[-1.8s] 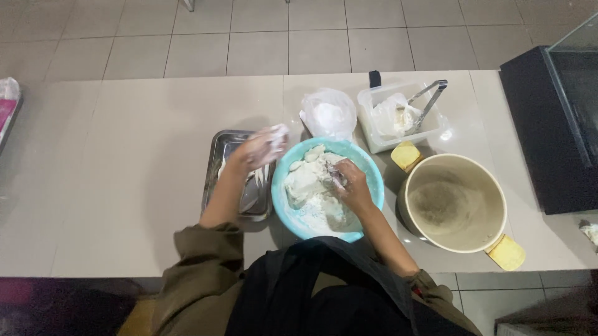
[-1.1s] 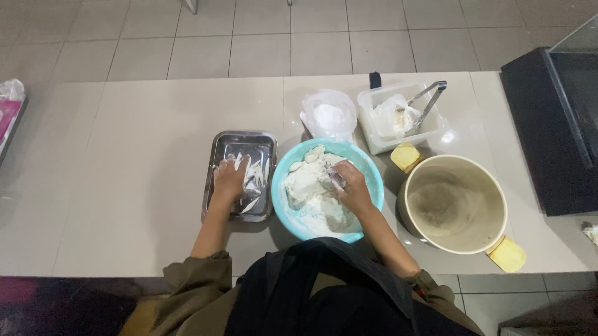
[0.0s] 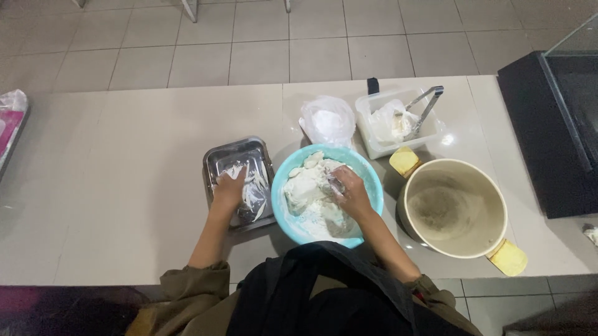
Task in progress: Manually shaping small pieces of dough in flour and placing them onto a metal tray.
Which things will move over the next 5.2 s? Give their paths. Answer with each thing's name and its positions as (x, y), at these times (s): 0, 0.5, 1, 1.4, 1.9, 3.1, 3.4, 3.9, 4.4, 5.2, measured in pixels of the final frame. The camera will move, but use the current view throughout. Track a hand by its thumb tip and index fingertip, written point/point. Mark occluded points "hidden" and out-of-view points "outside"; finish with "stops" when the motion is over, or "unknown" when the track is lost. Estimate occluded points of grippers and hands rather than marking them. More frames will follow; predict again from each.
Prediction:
bunch of shaped dough strips: (247, 187) (253, 187) (250, 184) (251, 182) (245, 174) (255, 179) stops
left hand: (239, 199)/(243, 166) (248, 192)/(253, 162) (250, 176)/(254, 157) (257, 181)/(271, 163) (269, 193)/(275, 163) (247, 188)/(256, 164) (250, 174)/(254, 158) (251, 174)/(242, 167) (254, 188)/(256, 170) (243, 174)/(242, 158)

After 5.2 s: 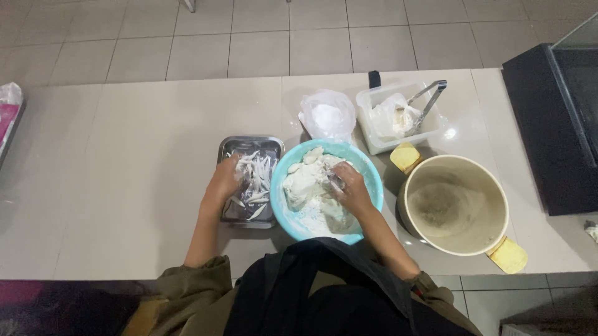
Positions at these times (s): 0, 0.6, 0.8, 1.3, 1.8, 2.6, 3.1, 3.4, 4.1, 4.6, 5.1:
bunch of shaped dough strips: (255, 178) (256, 177) (257, 182) (252, 182) (252, 184) (249, 184) stops
left hand: (242, 172)/(241, 156) (257, 190)/(260, 163) (254, 181)/(255, 166) (242, 175)/(244, 158) (236, 177)/(240, 168) (233, 166)/(237, 159) (227, 160)/(227, 152) (228, 152)/(234, 147) (307, 160)/(309, 146) (314, 168)/(311, 155) (317, 173)/(316, 159)
right hand: (330, 189)/(331, 172) (331, 185)/(331, 174) (331, 185)/(330, 173) (331, 189)/(331, 172) (330, 186)/(330, 174) (331, 185)/(330, 172) (331, 185)/(330, 173) (327, 186)/(327, 173) (314, 172)/(318, 151) (316, 174)/(319, 149) (317, 178)/(316, 160)

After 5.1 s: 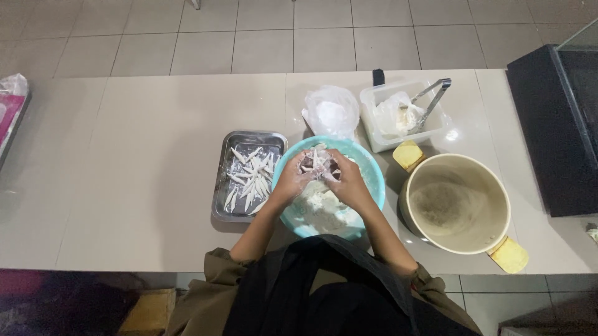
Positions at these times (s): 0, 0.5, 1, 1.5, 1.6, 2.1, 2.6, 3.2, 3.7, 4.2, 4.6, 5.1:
left hand: (321, 169)/(320, 155) (312, 172)/(314, 156) (314, 178)/(311, 154) (307, 164)/(330, 165) (308, 165)/(324, 167) (248, 167)/(245, 152) (262, 174)/(257, 155) (266, 186)/(255, 142) (255, 177)/(268, 156) (243, 170)/(245, 153) (275, 163)/(267, 141) (266, 164)/(261, 147)
right hand: (322, 173)/(321, 156) (334, 169)/(333, 154) (334, 170)/(331, 154) (324, 190)/(313, 167) (325, 188)/(315, 167) (341, 186)/(335, 168) (330, 181)/(331, 173) (332, 190)/(332, 175) stops

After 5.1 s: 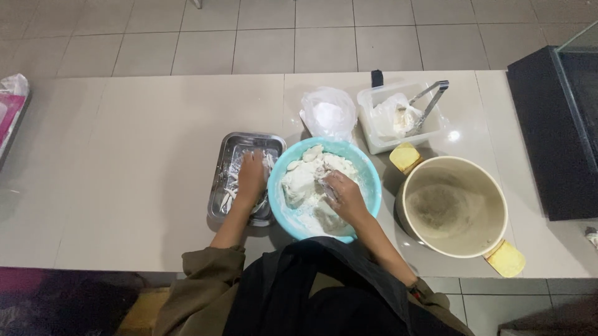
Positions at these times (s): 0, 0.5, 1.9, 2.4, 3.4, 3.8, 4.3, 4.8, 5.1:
small rolled dough piece: hidden hidden (309, 167) (317, 180) (326, 176) (331, 168) (333, 176) (327, 178) (333, 174)
left hand: (262, 166)/(258, 149) (256, 197)/(256, 167) (297, 171)/(299, 147) (316, 180)/(320, 172) (315, 181)/(319, 170) (325, 157)/(332, 150) (329, 161)/(342, 151) (307, 151)/(319, 138) (306, 159)/(317, 141)
right hand: (326, 197)/(323, 181) (323, 199)/(323, 181) (310, 174)/(312, 159) (325, 184)/(321, 177) (330, 184)/(331, 179) (342, 171)/(337, 166) (343, 154)/(348, 134) (337, 164)/(326, 153) (339, 157)/(328, 149)

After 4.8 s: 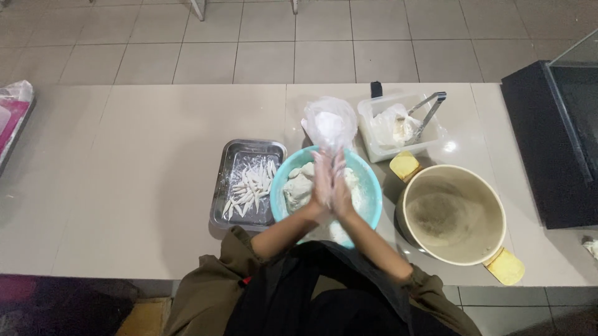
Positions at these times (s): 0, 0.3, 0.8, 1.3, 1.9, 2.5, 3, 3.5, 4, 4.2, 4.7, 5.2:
small rolled dough piece: (332, 182) (338, 179) (339, 179) (258, 157) hidden hidden hidden hidden hidden hidden hidden hidden
small rolled dough piece: hidden hidden hidden hidden hidden (320, 172) (317, 181) (324, 181) (322, 182) (311, 176) (317, 186) (322, 185)
left hand: (313, 155)/(325, 143) (313, 163)/(323, 145) (321, 168)/(341, 160) (262, 151)/(255, 147) (300, 183)/(312, 164) (312, 173)/(315, 157) (317, 181)/(311, 177) (322, 181)/(328, 175) (325, 183)/(324, 180) (314, 179)/(314, 171) (312, 159)/(330, 158) (295, 161)/(319, 148)
right hand: (342, 168)/(331, 158) (343, 162)/(333, 154) (340, 156)/(346, 133) (317, 192)/(311, 173) (323, 186)/(317, 175) (334, 185)/(330, 170) (323, 194)/(322, 175) (334, 190)/(331, 177) (325, 191)/(330, 179) (333, 185)/(335, 177) (320, 193)/(318, 184) (327, 171)/(336, 150)

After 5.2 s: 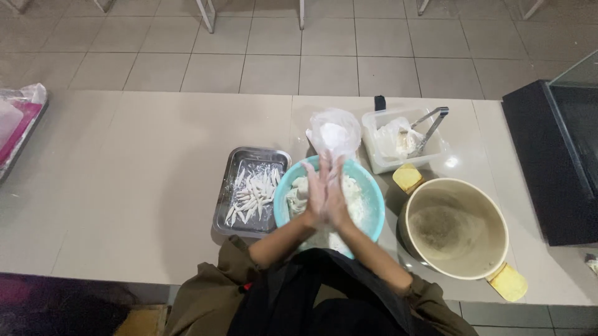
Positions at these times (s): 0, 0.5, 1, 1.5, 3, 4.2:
small rolled dough piece: (326, 189) (335, 186) (327, 182) (318, 152) (324, 175) hidden
left hand: (300, 165)/(324, 153) (308, 168)/(322, 153) (307, 161)/(336, 163) (288, 139)/(318, 130) (304, 155)/(332, 146) (318, 185)/(327, 163)
right hand: (331, 175)/(340, 156) (344, 167)/(336, 156) (344, 143)/(350, 124) (325, 142)/(326, 143) (339, 179)/(339, 157) (343, 191)/(338, 183)

